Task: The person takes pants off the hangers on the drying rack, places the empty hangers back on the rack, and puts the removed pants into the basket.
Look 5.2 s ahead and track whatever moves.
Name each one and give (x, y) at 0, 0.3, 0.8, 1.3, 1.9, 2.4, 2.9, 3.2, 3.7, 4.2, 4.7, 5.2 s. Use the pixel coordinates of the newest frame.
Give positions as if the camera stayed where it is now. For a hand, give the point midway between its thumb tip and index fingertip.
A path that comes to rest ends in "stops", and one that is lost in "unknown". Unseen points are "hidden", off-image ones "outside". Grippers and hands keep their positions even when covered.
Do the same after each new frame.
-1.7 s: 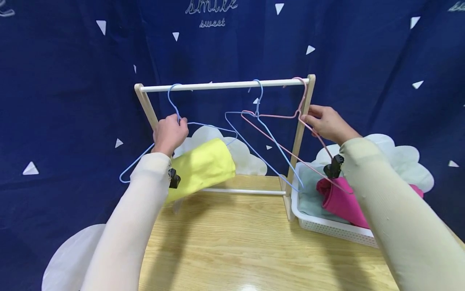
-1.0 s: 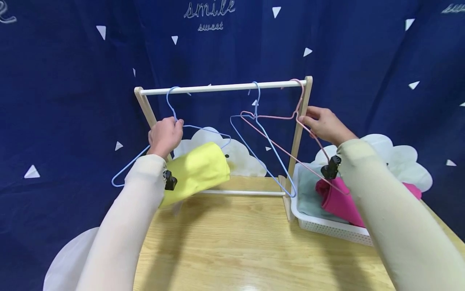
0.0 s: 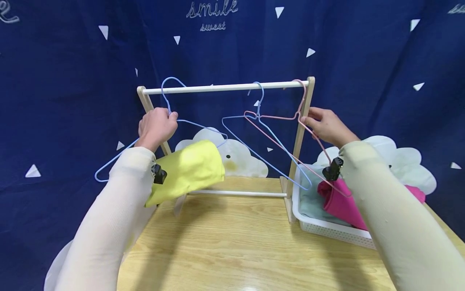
folded yellow pants: (188, 171) (189, 174) (187, 177) (188, 193) (205, 205) (226, 212) (245, 224) (249, 224) (252, 223) (249, 218) stops
light blue wire hanger: (169, 126) (169, 128) (170, 131) (182, 145) (204, 157) (226, 163) (236, 167) (241, 168) (245, 167) (242, 165) (242, 166) (247, 167)
left hand: (174, 120) (173, 120) (174, 124) (189, 140) (211, 151) (226, 159) (241, 160) (246, 161) (250, 160) (248, 158) (248, 158) (252, 159)
right hand: (301, 116) (301, 117) (301, 116) (301, 117) (301, 116) (304, 116) (333, 113) (339, 118) (329, 159) (310, 201) (297, 216) (288, 217)

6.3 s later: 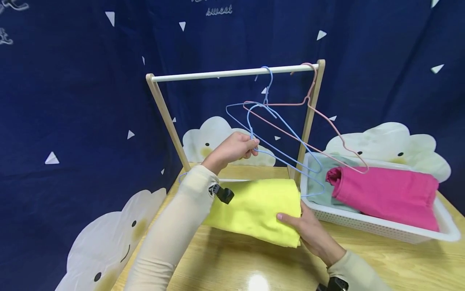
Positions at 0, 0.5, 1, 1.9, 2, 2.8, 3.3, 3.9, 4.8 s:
folded yellow pants: (254, 210) (253, 212) (254, 214) (257, 215) (257, 215) (270, 216) (266, 218) (273, 218) (274, 219)
light blue wire hanger: (252, 154) (247, 158) (248, 162) (247, 165) (247, 165) (247, 165) (249, 169) (245, 167) (246, 169)
left hand: (256, 148) (255, 151) (254, 155) (253, 158) (253, 158) (253, 159) (256, 162) (251, 161) (250, 163)
right hand: (282, 206) (282, 209) (283, 210) (286, 208) (286, 208) (299, 208) (295, 210) (302, 211) (303, 209)

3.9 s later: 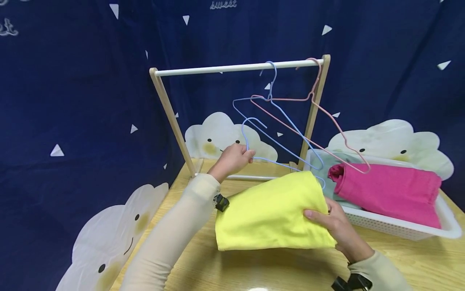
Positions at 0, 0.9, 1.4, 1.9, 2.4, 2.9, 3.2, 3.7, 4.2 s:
folded yellow pants: (275, 214) (277, 215) (274, 216) (283, 209) (281, 208) (282, 206) (284, 206) (295, 208) (297, 208)
light blue wire hanger: (248, 163) (249, 165) (253, 166) (238, 164) (234, 166) (232, 166) (229, 166) (221, 167) (219, 170)
left hand: (254, 157) (253, 159) (258, 160) (242, 159) (238, 160) (235, 159) (232, 160) (225, 160) (223, 164)
right hand: (305, 207) (306, 205) (303, 207) (314, 203) (312, 202) (315, 201) (320, 201) (331, 200) (332, 199)

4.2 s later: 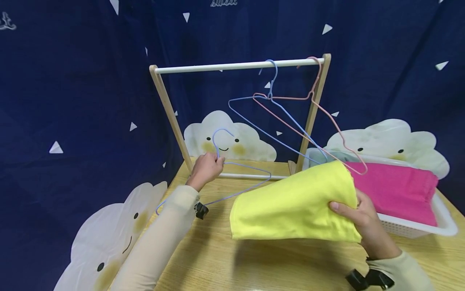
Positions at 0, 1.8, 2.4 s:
folded yellow pants: (296, 206) (342, 175) hidden
right hand: (332, 198) (376, 170) unknown

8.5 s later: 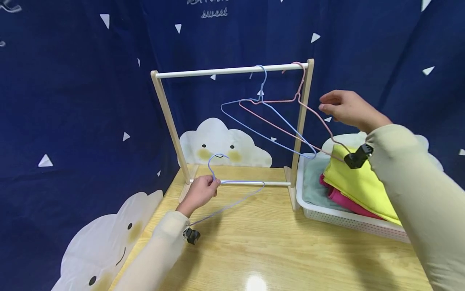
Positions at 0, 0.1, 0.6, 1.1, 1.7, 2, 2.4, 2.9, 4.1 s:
light blue wire hanger: (215, 188) (215, 188) (216, 187) (217, 188) (221, 187) (221, 186) (220, 190) (227, 188) (224, 138)
left hand: (220, 185) (220, 185) (224, 181) (225, 183) (228, 181) (227, 177) (226, 176) (230, 178) (226, 132)
right hand: (321, 102) (318, 100) (312, 92) (305, 93) (304, 96) stops

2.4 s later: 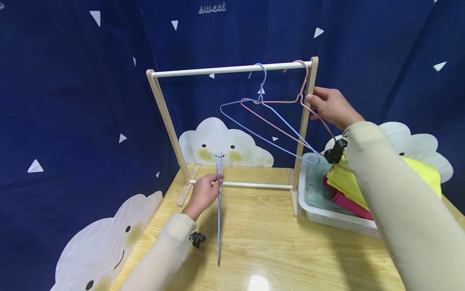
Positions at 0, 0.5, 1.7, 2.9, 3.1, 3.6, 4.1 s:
light blue wire hanger: (219, 192) (226, 191) (222, 139) (227, 112) (227, 112) (228, 114) (227, 120)
left hand: (225, 178) (230, 180) (224, 133) (227, 100) (228, 100) (229, 103) (230, 106)

